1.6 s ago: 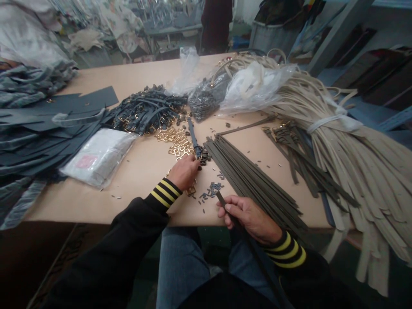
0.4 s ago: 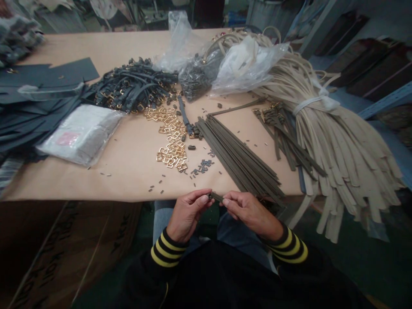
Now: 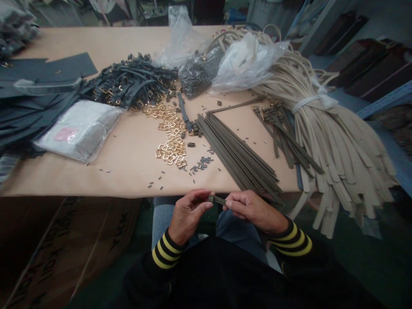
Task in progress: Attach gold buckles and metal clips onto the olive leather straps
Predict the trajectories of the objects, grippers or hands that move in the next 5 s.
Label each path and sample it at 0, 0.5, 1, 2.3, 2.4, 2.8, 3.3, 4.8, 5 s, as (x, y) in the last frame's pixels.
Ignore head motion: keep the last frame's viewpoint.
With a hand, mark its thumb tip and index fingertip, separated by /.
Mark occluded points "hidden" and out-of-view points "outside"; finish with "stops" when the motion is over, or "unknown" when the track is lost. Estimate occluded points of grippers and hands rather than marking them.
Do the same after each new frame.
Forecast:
olive leather strap: (227, 203) (223, 203) (215, 199) (228, 198) (229, 200) (234, 206) (232, 216) (225, 223) (225, 224)
gold buckle: hidden hidden hidden (210, 198) (212, 206) (216, 210) (215, 218) (213, 224) (213, 224)
left hand: (213, 204)/(211, 194) (217, 204)/(215, 194) (213, 197)/(208, 197) (213, 196)/(211, 198) (215, 201)/(214, 204) (217, 209)/(212, 209) (217, 216)/(217, 210) (219, 225)/(213, 228) (221, 225)/(214, 231)
right hand: (226, 203)/(226, 214) (219, 202)/(225, 212) (210, 202)/(214, 208) (217, 197)/(217, 201) (217, 200)/(218, 204) (217, 204)/(223, 213) (216, 212)/(222, 220) (213, 228)/(224, 238) (212, 228)/(222, 238)

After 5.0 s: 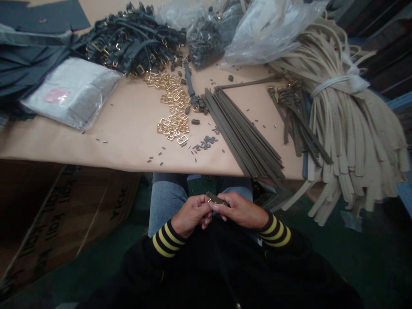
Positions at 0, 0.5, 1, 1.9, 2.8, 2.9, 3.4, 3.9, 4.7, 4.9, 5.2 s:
olive leather strap: (223, 203) (222, 201) (223, 208) (221, 206) (223, 204) (223, 204) (222, 204) (219, 206) (219, 202) (220, 208) (220, 213)
gold buckle: (210, 202) (211, 202) (212, 204) (217, 206) (218, 204) (218, 204) (216, 204) (215, 208) (221, 204) (221, 209) (218, 215)
left hand: (218, 204)/(211, 209) (214, 198)/(209, 204) (212, 201)/(208, 206) (213, 201)/(210, 202) (215, 200)/(211, 200) (216, 200)/(211, 200) (215, 199)/(210, 199) (215, 203)/(209, 200) (211, 209)/(224, 203) (214, 212)/(221, 214) (215, 215)/(213, 218)
right hand: (210, 205)/(218, 216) (214, 201)/(219, 208) (220, 205)/(223, 211) (219, 205)/(217, 205) (219, 207)/(215, 202) (219, 206)/(215, 203) (219, 205)/(213, 203) (218, 206)/(212, 208) (218, 205)/(220, 206) (217, 211)/(220, 212) (215, 215)/(218, 216)

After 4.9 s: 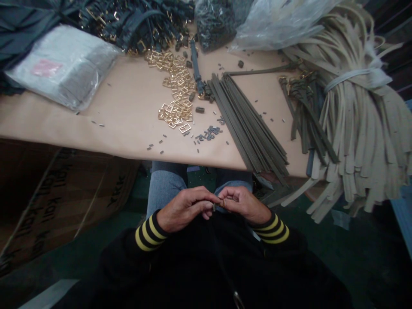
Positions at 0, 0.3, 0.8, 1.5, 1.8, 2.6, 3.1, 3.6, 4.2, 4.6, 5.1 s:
olive leather strap: (221, 201) (221, 205) (220, 205) (222, 202) (223, 202) (222, 207) (223, 206) (218, 200) (220, 183) stops
gold buckle: (221, 202) (218, 207) (214, 207) (213, 204) (214, 203) (212, 208) (210, 205) (204, 201) (195, 190) stops
small olive keeper loop: hidden hidden hidden hidden (224, 202) (220, 205) (217, 207) (210, 200) (207, 187) stops
left hand: (215, 205)/(222, 206) (216, 207)/(213, 210) (215, 208)/(210, 208) (216, 204)/(209, 200) (217, 203)/(208, 198) (212, 208)/(206, 200) (215, 205)/(205, 199) (209, 196)/(208, 204) (196, 185)/(195, 193) stops
right hand: (218, 204)/(220, 205) (215, 207)/(217, 208) (215, 207)/(216, 209) (216, 204)/(214, 204) (215, 206)/(216, 202) (217, 210)/(217, 210) (222, 208)/(222, 209) (216, 202)/(212, 201) (199, 108)/(196, 111) (209, 98)/(207, 100) (208, 99)/(205, 98)

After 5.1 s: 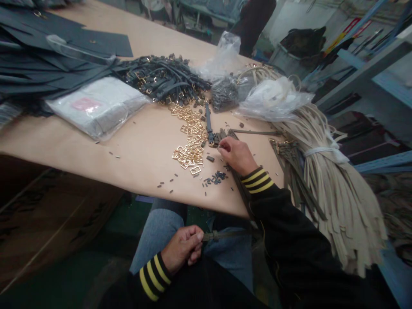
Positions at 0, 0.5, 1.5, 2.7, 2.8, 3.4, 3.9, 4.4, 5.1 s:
small olive keeper loop: (215, 235) (219, 235) (217, 236) (215, 240) (216, 242) (216, 244) (216, 244) hidden hidden
small dark metal clip: (218, 149) (224, 238) (219, 241) (219, 243) (219, 244) (221, 248) (220, 246) (218, 247) (216, 246)
left hand: (205, 232)/(200, 241) (209, 234)/(204, 241) (212, 236)/(208, 245) (212, 240)/(210, 248) (213, 240)/(210, 248) (214, 242)/(212, 249) (213, 243)/(212, 250) (214, 245)/(213, 251) (211, 242)/(210, 250)
right hand: (221, 150)/(218, 148) (223, 243)/(224, 237) (220, 243)/(221, 244) (221, 244)/(220, 251) (221, 244)/(222, 248) (223, 251)/(221, 248) (221, 247)/(219, 246) (220, 245)/(215, 244) (219, 248)/(217, 249)

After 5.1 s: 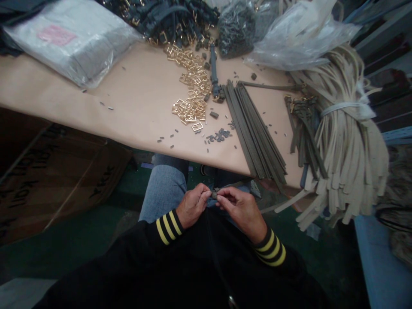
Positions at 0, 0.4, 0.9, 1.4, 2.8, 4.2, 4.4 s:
olive leather strap: (224, 191) (224, 192) (225, 194) (224, 193) (220, 192) (218, 185) (219, 187)

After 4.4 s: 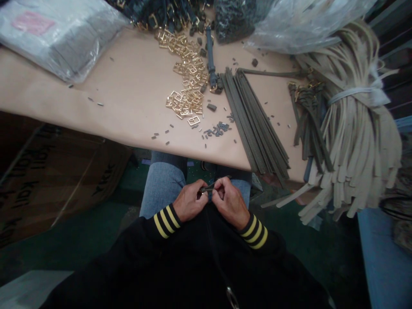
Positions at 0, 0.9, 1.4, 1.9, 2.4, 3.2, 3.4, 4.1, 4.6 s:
olive leather strap: (218, 184) (225, 194) (226, 200) (225, 201) (229, 198) (318, 125) (322, 124) hidden hidden
small dark metal clip: hidden (223, 194) (217, 201) hidden hidden hidden hidden hidden hidden
left hand: (206, 193)/(209, 193) (209, 194)/(207, 198) (210, 199)/(209, 203) (211, 199)/(210, 203) (210, 190)/(212, 190) (207, 132)/(205, 130) (207, 133)/(205, 132) (206, 131)/(206, 131) (205, 131)/(206, 133)
right hand: (215, 192)/(215, 190) (221, 200)/(221, 197) (220, 202)/(216, 205) (218, 202)/(218, 209) (220, 199)/(223, 206) (323, 100)/(321, 101) (328, 96)/(320, 100) (256, 70)/(251, 69) (244, 61)/(236, 62)

